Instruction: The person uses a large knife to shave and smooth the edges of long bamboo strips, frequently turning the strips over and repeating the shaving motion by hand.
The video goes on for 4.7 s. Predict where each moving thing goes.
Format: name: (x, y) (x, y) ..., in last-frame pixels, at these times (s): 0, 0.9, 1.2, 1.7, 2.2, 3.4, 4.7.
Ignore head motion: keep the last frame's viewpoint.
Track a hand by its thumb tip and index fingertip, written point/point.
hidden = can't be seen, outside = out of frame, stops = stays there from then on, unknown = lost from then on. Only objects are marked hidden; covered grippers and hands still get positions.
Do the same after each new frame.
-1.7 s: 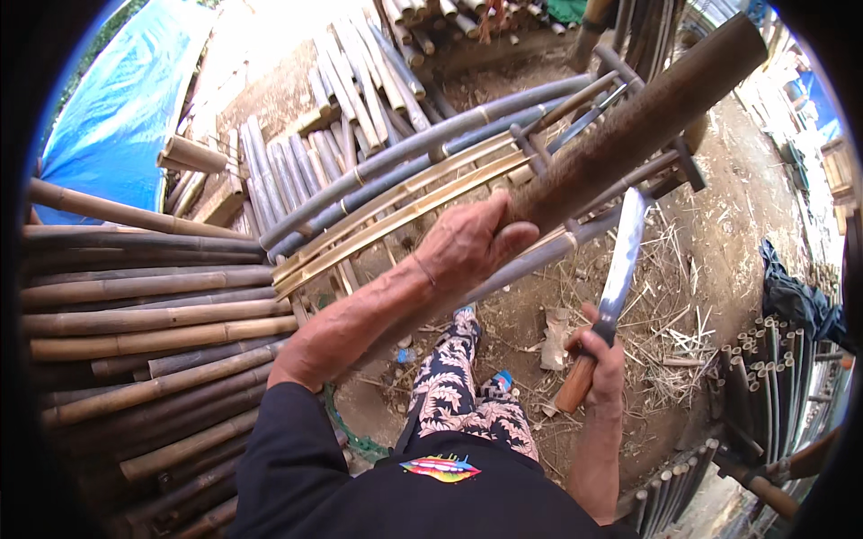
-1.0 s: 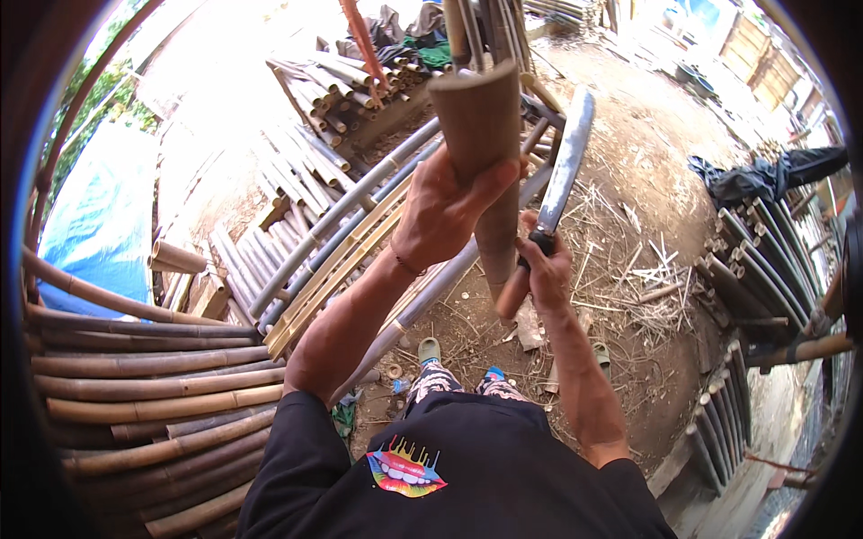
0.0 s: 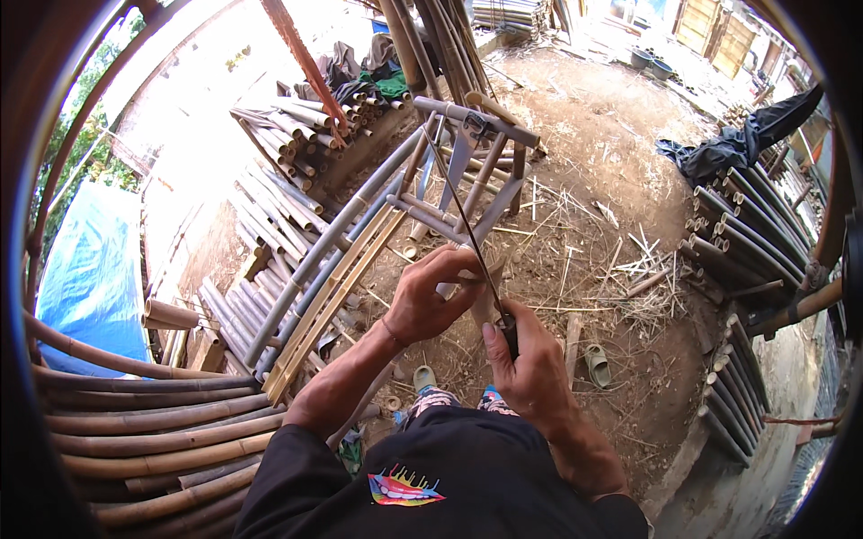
large knife with wooden handle: (481, 263) (527, 263) (516, 270) (516, 233) (505, 313) (495, 354) (506, 381)
long bamboo strip: (483, 294) (500, 271) (497, 247) (487, 245) (522, 212) (490, 262) (512, 288)
wide split bamboo piece: hidden hidden hidden hidden (502, 208) (480, 248) (488, 262)
left hand: (476, 286)/(480, 264) (580, 156)/(565, 162) (507, 143)/(519, 150) (530, 176)/(523, 172) (531, 210)/(518, 180) (508, 243)/(502, 244) (510, 235)/(508, 238)
right hand: (490, 329)/(504, 304) (517, 291)/(531, 298) (506, 284)/(522, 288) (518, 248)/(533, 253) (497, 311)/(503, 319) (493, 359)/(501, 362) (506, 395)/(508, 397)

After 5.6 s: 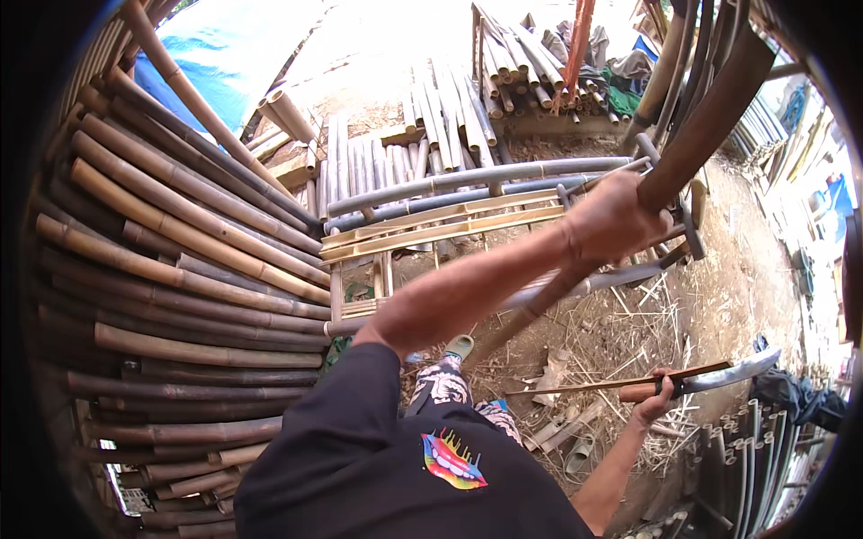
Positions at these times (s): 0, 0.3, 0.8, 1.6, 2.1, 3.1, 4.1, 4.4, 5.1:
large knife with wooden handle: (701, 381) (703, 371) (667, 368) (671, 367) (666, 385) (673, 373) (620, 348) (604, 339) (567, 338)
long bamboo strip: (620, 383) (619, 375) (602, 358) (643, 334) (644, 385) (663, 367) (649, 314) (662, 288) (631, 283)
wide split bamboo piece: (593, 256) (552, 212) (478, 247) stops
narrow split bamboo strip: hidden hidden hidden hidden hidden hidden (683, 314) (681, 297) (625, 267)
left hand: (665, 226)/(648, 231) (611, 167)/(601, 165) (532, 231)/(522, 199) (656, 315)/(668, 300) (657, 365)/(672, 354) (720, 342)/(717, 327) (689, 313)/(684, 309) (688, 296)/(683, 293) (625, 304)/(623, 301)
right hand: (669, 378)/(666, 372) (669, 368)/(665, 363) (621, 363)/(625, 357) (639, 392)/(649, 385) (641, 420)/(641, 414) (661, 378)/(657, 385) (615, 352)/(618, 362) (593, 341)/(591, 352) (552, 355)/(550, 361)

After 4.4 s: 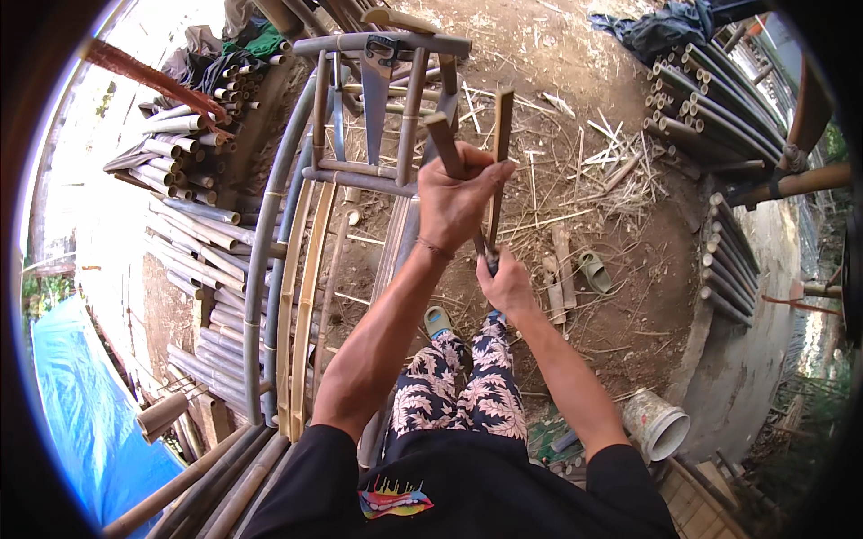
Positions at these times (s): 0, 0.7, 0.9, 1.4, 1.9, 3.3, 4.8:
large knife with wooden handle: (489, 256) (467, 267) (480, 310) (476, 294) (483, 296) (421, 236) (476, 239)
long bamboo strip: (465, 202) (440, 196) (451, 216) (447, 242) (432, 232) (391, 218) (543, 229)
narrow split bamboo strip: (499, 175) (412, 206) (432, 216) (440, 244) (425, 239) (261, 354) hidden
left hand: (506, 162)/(496, 167) (462, 216)/(457, 218) (453, 212)/(446, 222) (405, 196)/(405, 202) (370, 195)/(381, 196) (279, 294)/(268, 266) (530, 267)/(518, 244)
right hand: (484, 275)/(496, 277) (476, 296)/(482, 299) (479, 314)/(483, 319) (476, 313)/(482, 316) (490, 316)/(497, 316) (401, 296)/(400, 280) (515, 276)/(518, 278)

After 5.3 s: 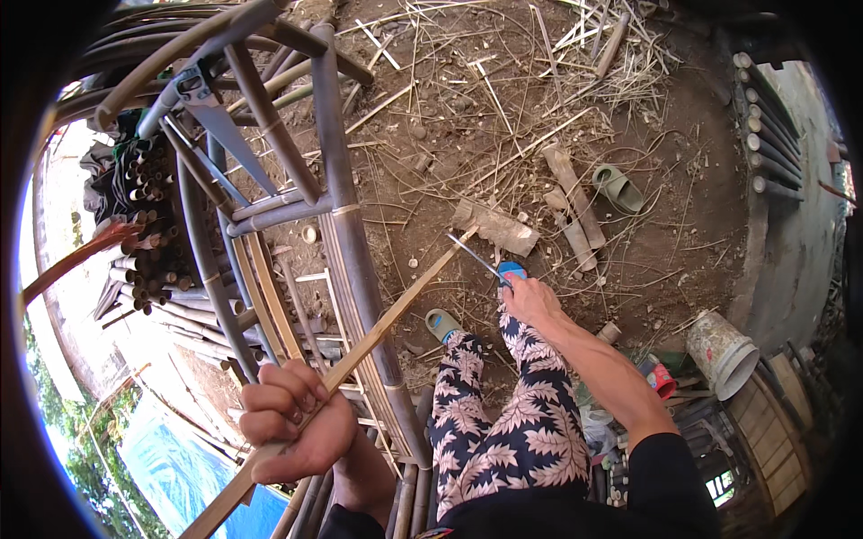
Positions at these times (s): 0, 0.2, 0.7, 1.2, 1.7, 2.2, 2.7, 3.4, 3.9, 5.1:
large knife with wooden handle: (485, 264) (447, 265) (468, 249) (472, 254) (522, 288) (304, 503) (250, 510) hidden outside hidden
long bamboo strip: (364, 346) (404, 304) (412, 297) (359, 333) (372, 431) (284, 488) (314, 528) (389, 528) outside outside
left hand: (258, 490)/(293, 430) (286, 469)/(316, 425) (297, 458)/(306, 442) (220, 432)/(257, 428) (377, 509)/(352, 476) (321, 519)/(330, 490) outside/(341, 528) outside outside outside
right hand: (502, 290)/(512, 292) (483, 275)/(492, 275) (476, 271)/(486, 271) (478, 269)/(475, 266) (464, 313)/(462, 325) outside/(412, 505) outside/(414, 501) outside/(720, 354) outside unknown

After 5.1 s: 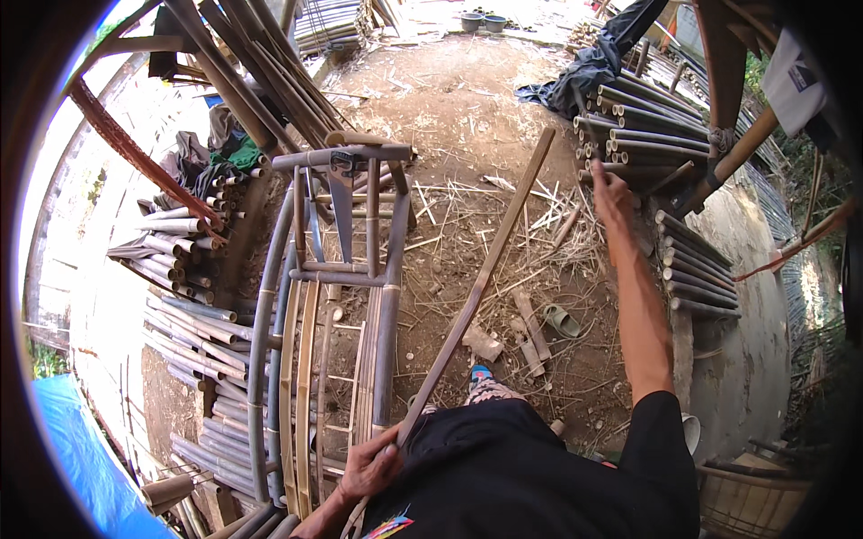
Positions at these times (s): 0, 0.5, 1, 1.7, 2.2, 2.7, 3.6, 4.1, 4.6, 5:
large knife with wooden handle: (592, 146) (418, 295) (465, 237) (616, 153) (423, 282) (485, 209) (431, 284) (505, 203) (442, 268) (509, 193)
long bamboo strip: (465, 317) (431, 273) (444, 299) (447, 338) (432, 275) (453, 308) (339, 266) (446, 269) (439, 262) (462, 282)
left hand: (396, 443)/(405, 420) (407, 305)/(423, 289) (404, 371)/(424, 352) (362, 457)/(393, 443) (420, 318)/(432, 321) (418, 387)/(428, 377) (361, 261)/(357, 254) (416, 353)/(405, 330) (422, 332)/(422, 324) (405, 409)/(406, 396)
right hand: (589, 164)/(591, 187) (438, 313)/(466, 294) (481, 255)/(501, 251) (605, 164)/(605, 186) (439, 304)/(464, 289) (493, 241)/(511, 238) (422, 284)/(423, 293) (482, 208)/(485, 220) (452, 288)/(479, 284) (517, 212)/(533, 225)

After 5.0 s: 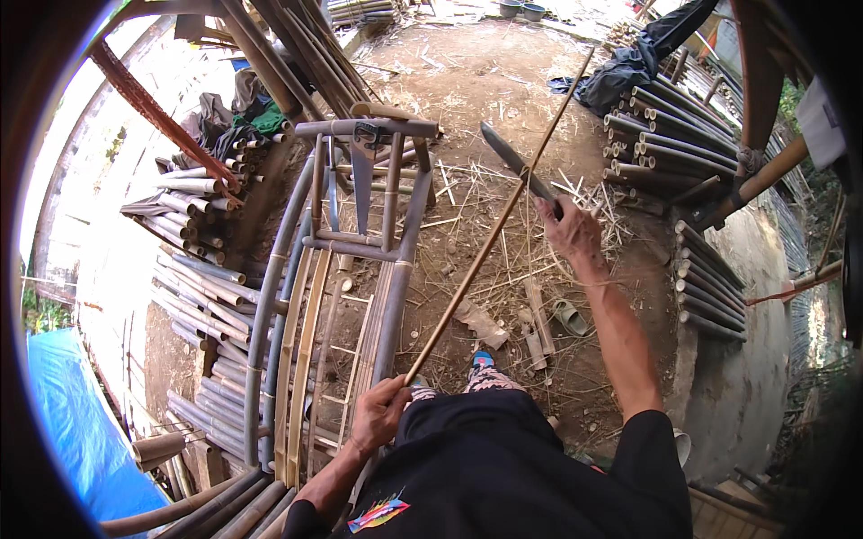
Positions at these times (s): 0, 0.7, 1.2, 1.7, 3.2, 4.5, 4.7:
large knife with wooden handle: (531, 182) (597, 161) (612, 150) (481, 232) (648, 125) (499, 214) (539, 190)
long bamboo strip: (475, 267) (486, 289) (441, 288) (474, 248) (506, 289) (473, 272) (482, 285)
left hand: (403, 390)/(405, 377) (365, 429)/(364, 429) (362, 408)/(364, 405) (443, 310)/(447, 297) (369, 441)/(381, 436) (428, 376)/(431, 368) (411, 409)/(416, 401)
right hand: (538, 202)/(552, 217) (604, 175)/(619, 189) (618, 174)/(634, 187) (485, 265)/(504, 271) (647, 148)/(647, 170) (514, 233)/(535, 245) (546, 209)/(564, 223)

